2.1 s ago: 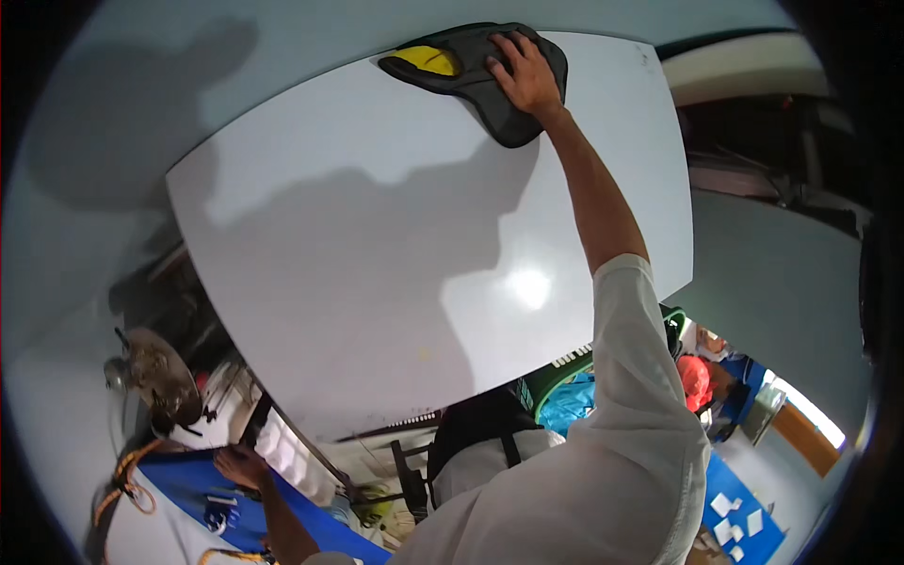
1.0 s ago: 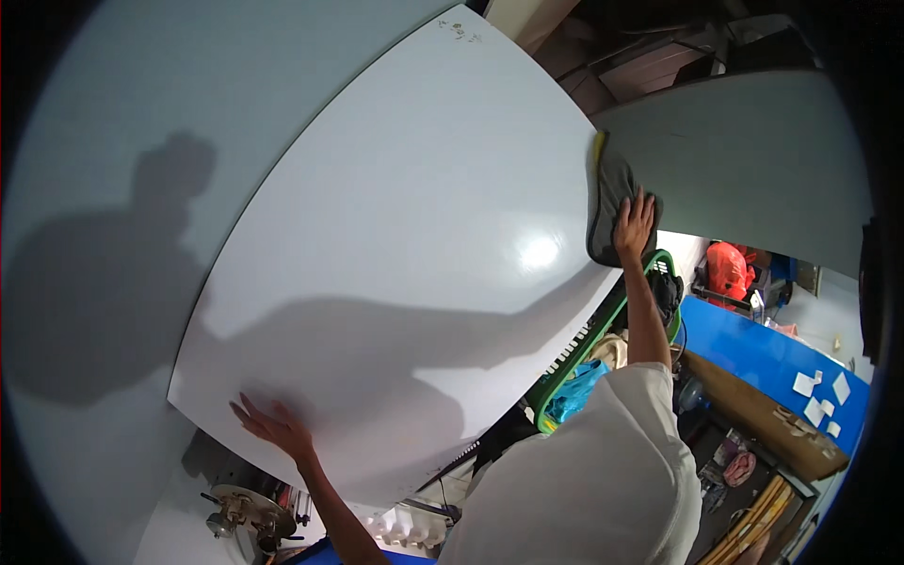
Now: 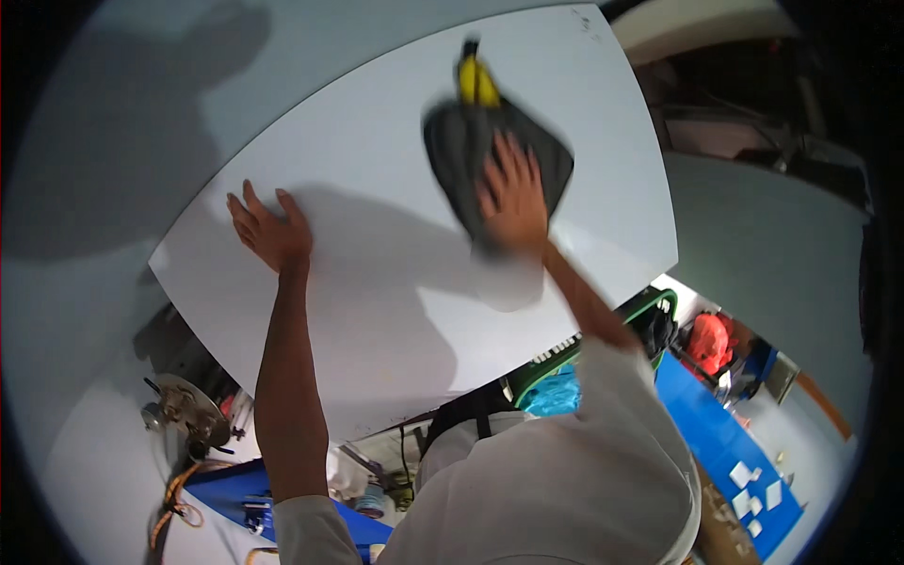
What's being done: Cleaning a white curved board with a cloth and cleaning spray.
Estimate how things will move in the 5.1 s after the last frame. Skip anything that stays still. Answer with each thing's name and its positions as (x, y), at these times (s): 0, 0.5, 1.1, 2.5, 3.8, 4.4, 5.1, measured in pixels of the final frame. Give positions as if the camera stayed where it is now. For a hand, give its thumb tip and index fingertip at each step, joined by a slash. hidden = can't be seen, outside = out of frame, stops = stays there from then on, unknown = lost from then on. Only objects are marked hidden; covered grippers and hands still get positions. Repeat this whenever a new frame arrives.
dark gray and yellow cleaning cloth: (494, 162) (486, 290) (432, 346) (280, 191) (445, 328) (354, 169) (401, 224)
left hand: (281, 190)/(244, 180) (483, 326)/(487, 304) (439, 395)/(408, 380) (260, 186)/(242, 173) (437, 339)/(421, 316) (339, 175)/(303, 152) (390, 224)/(375, 200)
right hand: (478, 192)/(485, 160) (472, 326)/(472, 300) (445, 352)/(433, 334) (264, 169)/(260, 153) (448, 322)/(445, 290) (347, 157)/(344, 117) (398, 210)/(394, 184)

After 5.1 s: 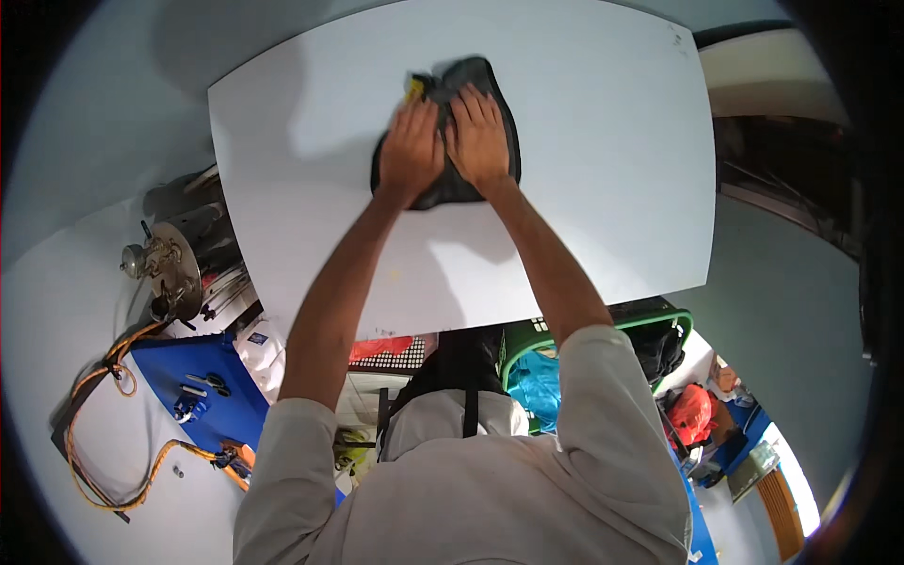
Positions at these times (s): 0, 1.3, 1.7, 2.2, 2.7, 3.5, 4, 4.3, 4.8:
dark gray and yellow cleaning cloth: (446, 138) (543, 53) (540, 50) (345, 82) (256, 122) (286, 209) (309, 287) (303, 283) (441, 271)
left hand: (436, 135)/(431, 106) (533, 43)/(522, 15) (534, 36)/(527, 12) (339, 74)/(321, 50) (235, 121)/(217, 115) (266, 219)/(248, 208) (297, 290)/(277, 283) (294, 291)/(272, 285) (437, 291)/(415, 259)
right hand: (448, 125)/(453, 101) (544, 38)/(564, 19) (544, 24)/(560, 6) (352, 63)/(344, 39) (236, 117)/(223, 105) (263, 211)/(247, 192) (290, 295)/(272, 273) (289, 298)/(269, 275) (448, 286)/(445, 254)

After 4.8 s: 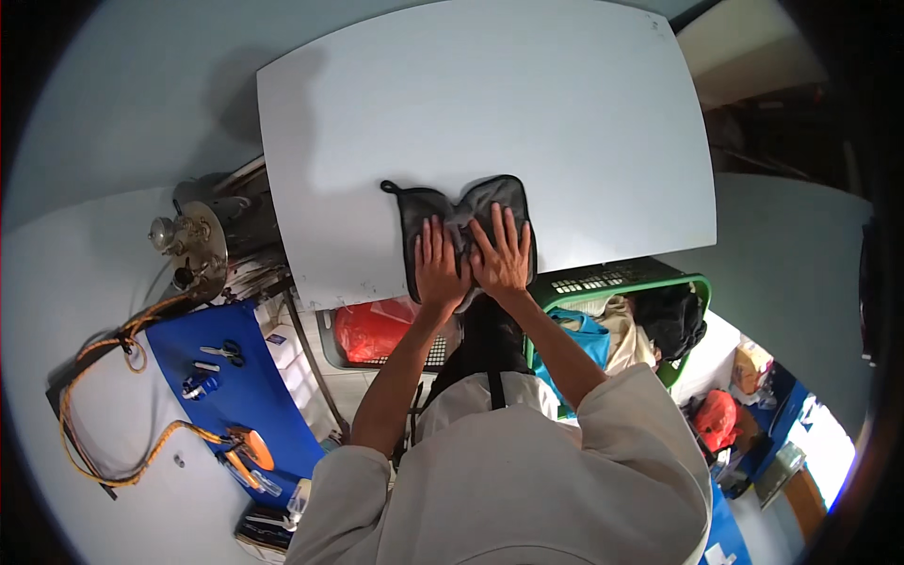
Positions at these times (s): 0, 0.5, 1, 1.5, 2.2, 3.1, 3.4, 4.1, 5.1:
dark gray and yellow cleaning cloth: (463, 237) (404, 231) (356, 138) (328, 84) (469, 249) (431, 56) (432, 62) (518, 226) (483, 45)
left hand: (460, 258)/(439, 226) (401, 243)/(353, 223) (351, 151)/(307, 132) (314, 76)/(301, 61) (464, 248)/(449, 215) (424, 43)/(405, 23) (424, 51)/(413, 34) (514, 226)/(490, 189) (471, 33)/(462, 13)
right hand: (470, 251)/(467, 219) (409, 236)/(405, 189) (363, 145)/(360, 102) (323, 71)/(324, 60) (471, 245)/(473, 222) (430, 39)/(432, 20) (429, 46)/(430, 30) (522, 224)/(531, 196) (479, 31)/(481, 18)

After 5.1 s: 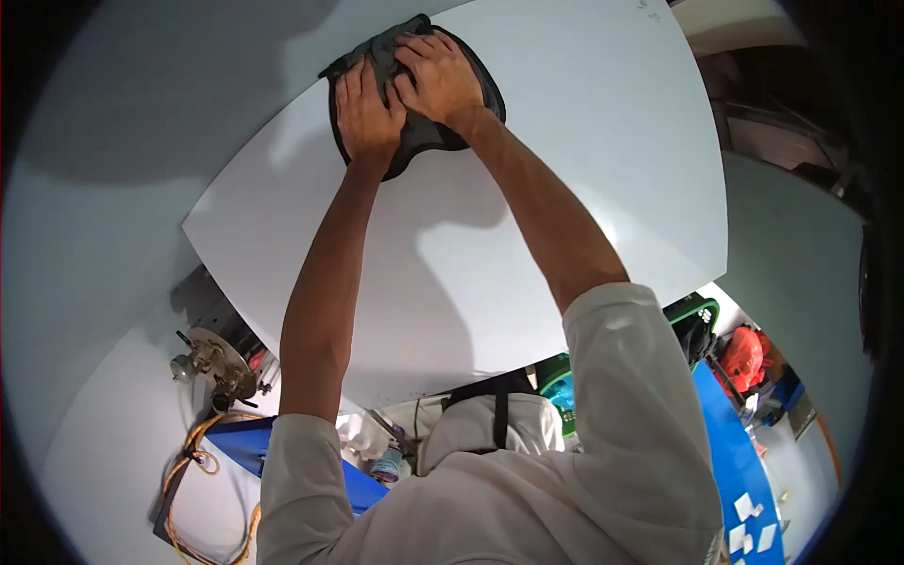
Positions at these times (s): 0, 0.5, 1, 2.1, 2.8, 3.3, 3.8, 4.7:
dark gray and yellow cleaning cloth: (411, 96) (462, 223) (661, 223) (502, 193) (617, 23) (626, 38) (309, 185) (364, 113)
left hand: (390, 85)/(368, 59) (450, 217)/(437, 176) (486, 330)/(476, 300) (314, 209)/(286, 183) (320, 215)/(291, 193) (327, 211)/(294, 188) (316, 213)/(272, 200) (281, 361)/(254, 361)
right hand: (398, 79)/(397, 55) (454, 219)/(461, 181) (674, 224)/(697, 210) (525, 186)/(524, 156) (626, 15)/(636, 2) (628, 32)/(639, 8) (324, 175)/(293, 159) (364, 115)/(358, 78)

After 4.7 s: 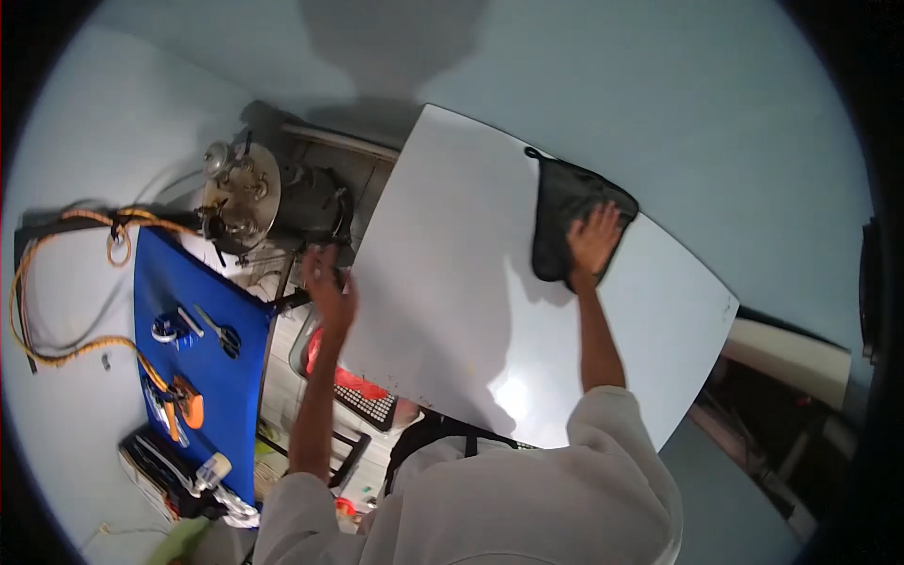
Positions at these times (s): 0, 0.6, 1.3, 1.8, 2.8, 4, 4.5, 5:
dark gray and yellow cleaning cloth: (576, 216) (483, 172) (404, 243) (505, 251) (470, 358) (425, 322) (584, 359) (472, 287)
left hand: (346, 271)/(334, 245) (265, 296)/(261, 290) (267, 294)/(266, 290) (266, 285)/(266, 282) (264, 276)/(263, 272) (263, 274)/(260, 268) (267, 280)/(268, 277) (266, 282)/(266, 280)
right hand: (575, 217)/(598, 200) (481, 167)/(481, 136) (399, 247)/(389, 223) (515, 272)/(532, 252) (472, 370)/(474, 352) (417, 324)/(431, 309) (590, 329)/(605, 334) (474, 298)/(477, 281)

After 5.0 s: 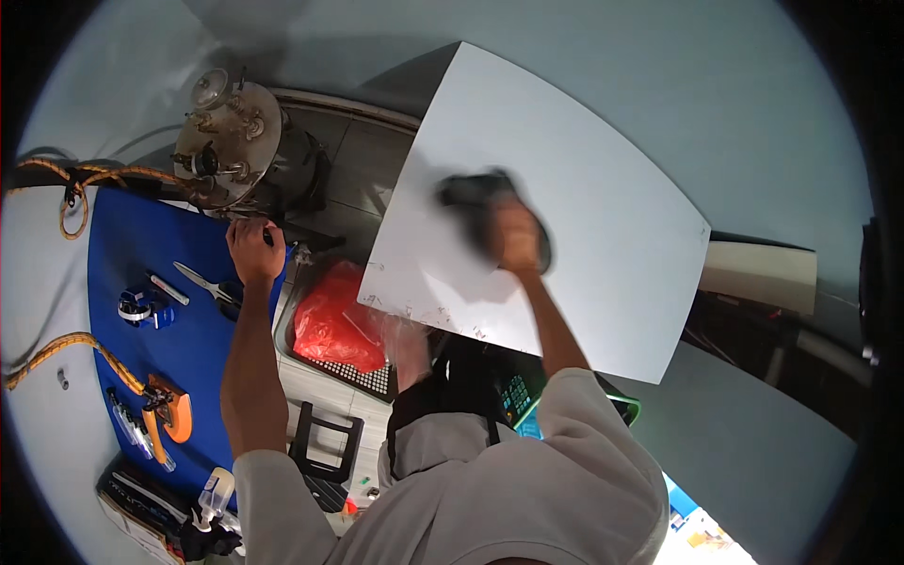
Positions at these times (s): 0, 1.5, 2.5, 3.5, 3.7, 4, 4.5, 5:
dark gray and yellow cleaning cloth: (497, 216) (590, 143) (659, 206) (685, 235) (682, 265) (647, 378) (660, 287) (655, 258)
left hand: (270, 226)/(268, 225) (257, 244)/(255, 244) (275, 206)/(266, 196) (609, 178)/(620, 161) stops
right hand: (500, 227)/(502, 209) (592, 139)/(593, 126) (658, 192)/(658, 194) (694, 222)/(699, 222) (687, 255)/(694, 258) (649, 374)/(652, 380) (655, 270)/(668, 270) (642, 249)/(654, 244)

